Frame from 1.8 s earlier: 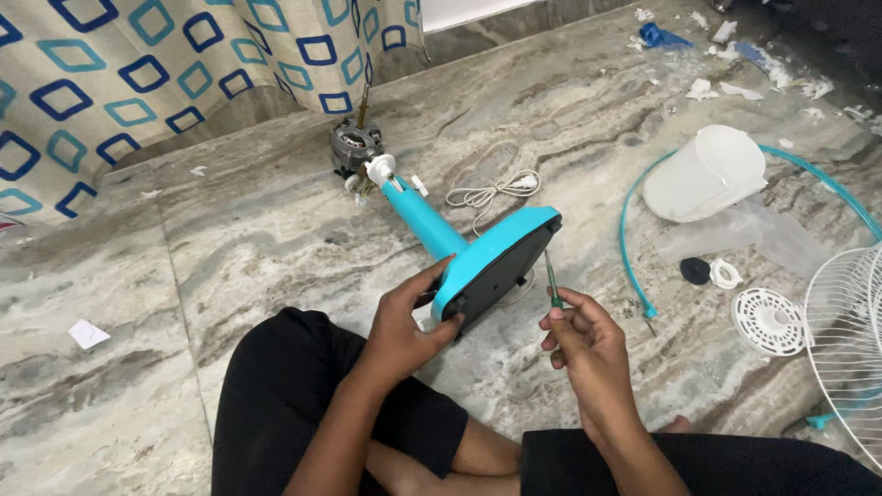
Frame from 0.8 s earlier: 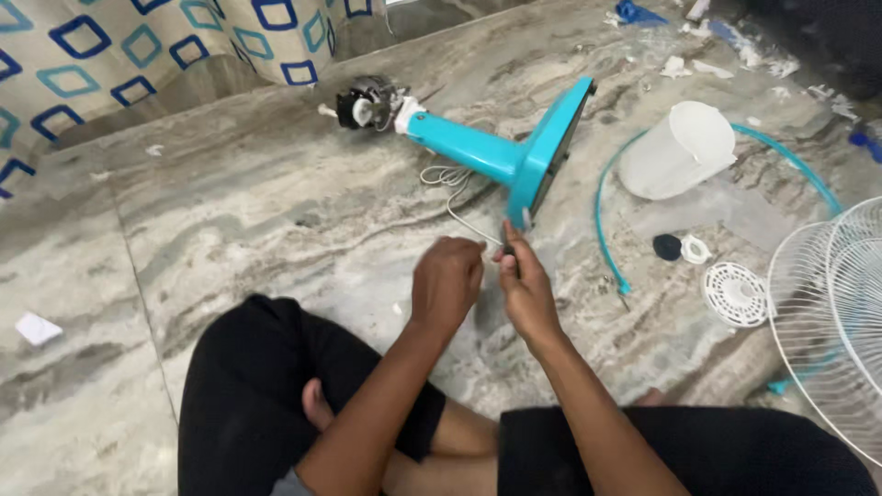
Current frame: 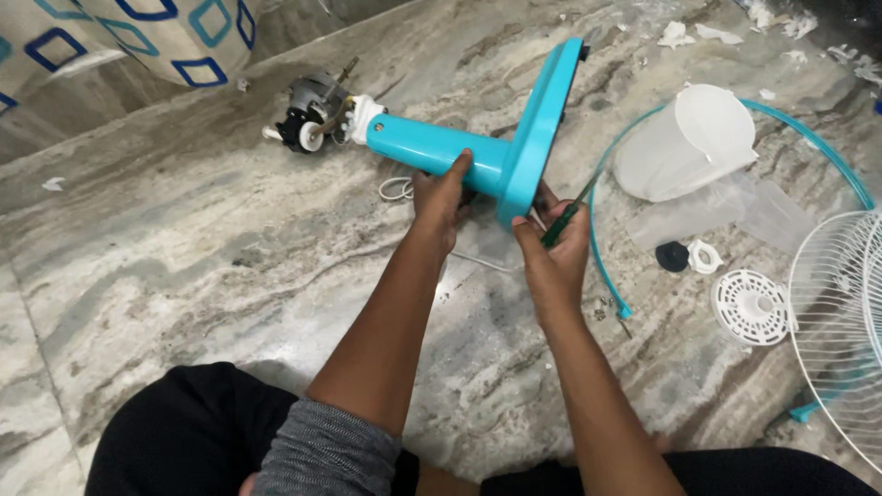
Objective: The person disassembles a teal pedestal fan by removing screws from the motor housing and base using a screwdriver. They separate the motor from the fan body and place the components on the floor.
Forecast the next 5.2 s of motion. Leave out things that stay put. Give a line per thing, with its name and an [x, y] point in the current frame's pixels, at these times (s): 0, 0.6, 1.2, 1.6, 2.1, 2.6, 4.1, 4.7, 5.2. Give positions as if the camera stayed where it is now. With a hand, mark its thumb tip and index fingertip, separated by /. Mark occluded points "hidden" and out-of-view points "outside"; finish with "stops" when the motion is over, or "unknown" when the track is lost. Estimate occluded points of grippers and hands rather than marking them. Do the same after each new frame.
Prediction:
teal fan body with motor: [504, 160] [408, 234] [340, 313] [365, 302] [411, 287] [411, 285] [419, 275] stops
green-handled screwdriver: [568, 215] [520, 270] [531, 276] [550, 265] [572, 342] [434, 353] [416, 358] stops
left hand: [467, 152]/[442, 158] [366, 218]/[369, 210] [288, 351]/[280, 313] [321, 345]/[303, 291] [381, 331]/[355, 270] [384, 322]/[374, 264] [391, 323]/[380, 259] stops
right hand: [518, 222]/[551, 212] [476, 274]/[500, 275] [475, 301]/[511, 278] [495, 296]/[528, 270] [590, 326]/[559, 331] [427, 386]/[434, 360] [420, 390]/[419, 384] [425, 386]/[421, 380] [427, 387]/[421, 383]

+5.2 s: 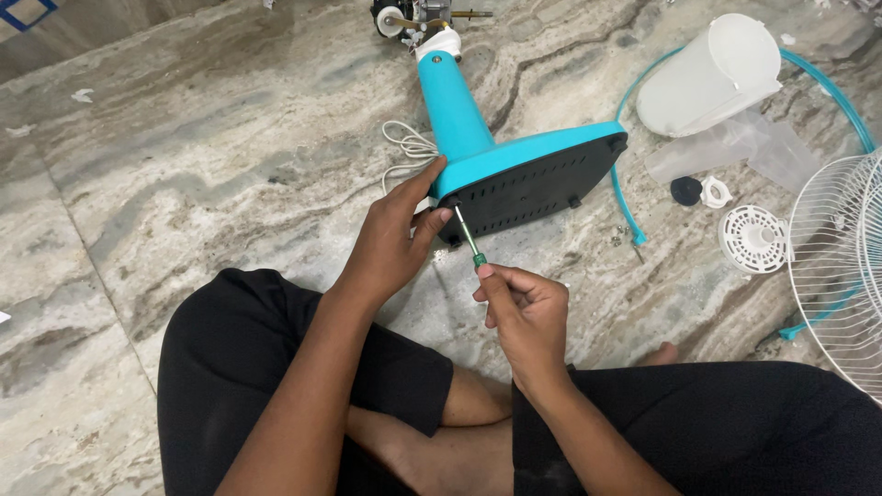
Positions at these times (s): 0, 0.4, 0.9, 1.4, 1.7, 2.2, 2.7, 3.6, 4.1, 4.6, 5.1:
green-handled screwdriver: [473, 245] [471, 246] [481, 260] [484, 246] [492, 255] [490, 246] [502, 255] [491, 245] [495, 257] [488, 244] [497, 250]
left hand: [452, 215]/[444, 155] [452, 214]/[444, 155] [460, 217]/[455, 162] [461, 216]/[455, 162] [459, 214]/[456, 161] [456, 212]/[456, 163] [453, 209]/[456, 160] [453, 207]/[454, 162] [454, 206]/[454, 165] [453, 208]/[455, 166] [461, 218]/[449, 192]
right hand: [481, 273]/[473, 273] [479, 272]/[470, 274] [477, 273]/[483, 259] [503, 261]/[482, 266] [493, 262]/[497, 249] [507, 262]/[505, 242] [492, 259]/[505, 246] [492, 267]/[486, 260] [505, 263]/[519, 239] [495, 271]/[491, 268] [500, 273]/[502, 270]

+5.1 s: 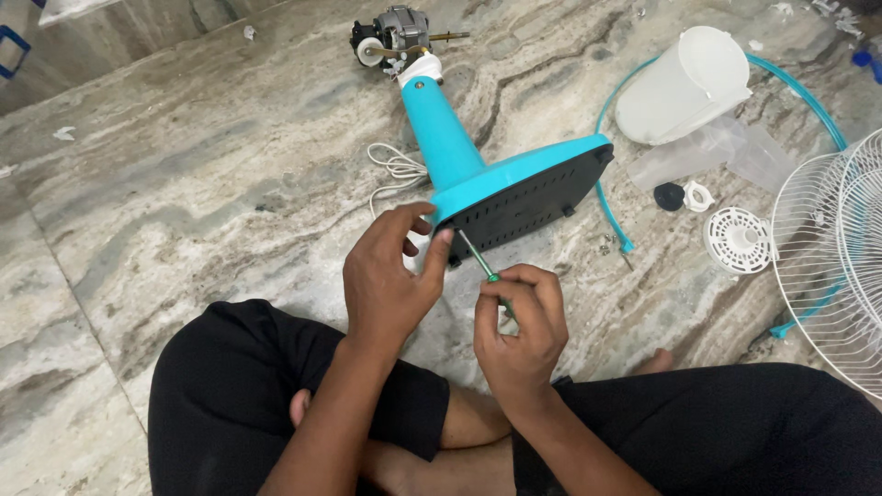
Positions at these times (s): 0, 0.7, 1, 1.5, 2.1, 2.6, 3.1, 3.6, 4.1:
green-handled screwdriver: [484, 266] [506, 260] [506, 261] [504, 261] [497, 257] [501, 240] [480, 243] stops
left hand: [446, 236]/[433, 211] [448, 234]/[440, 231] [447, 235]/[439, 231] [446, 237]/[437, 228] [444, 235]/[432, 225] [436, 243]/[441, 228] [424, 239]/[437, 225] [419, 245]/[437, 226] [422, 249]/[441, 229]
right hand: [487, 288]/[489, 285] [501, 268]/[510, 268] [500, 266]/[511, 268] [499, 266]/[510, 268] [493, 265]/[492, 246] [470, 246]/[476, 226] [442, 236]/[454, 232] [452, 242]/[463, 224] [459, 239]/[455, 228]

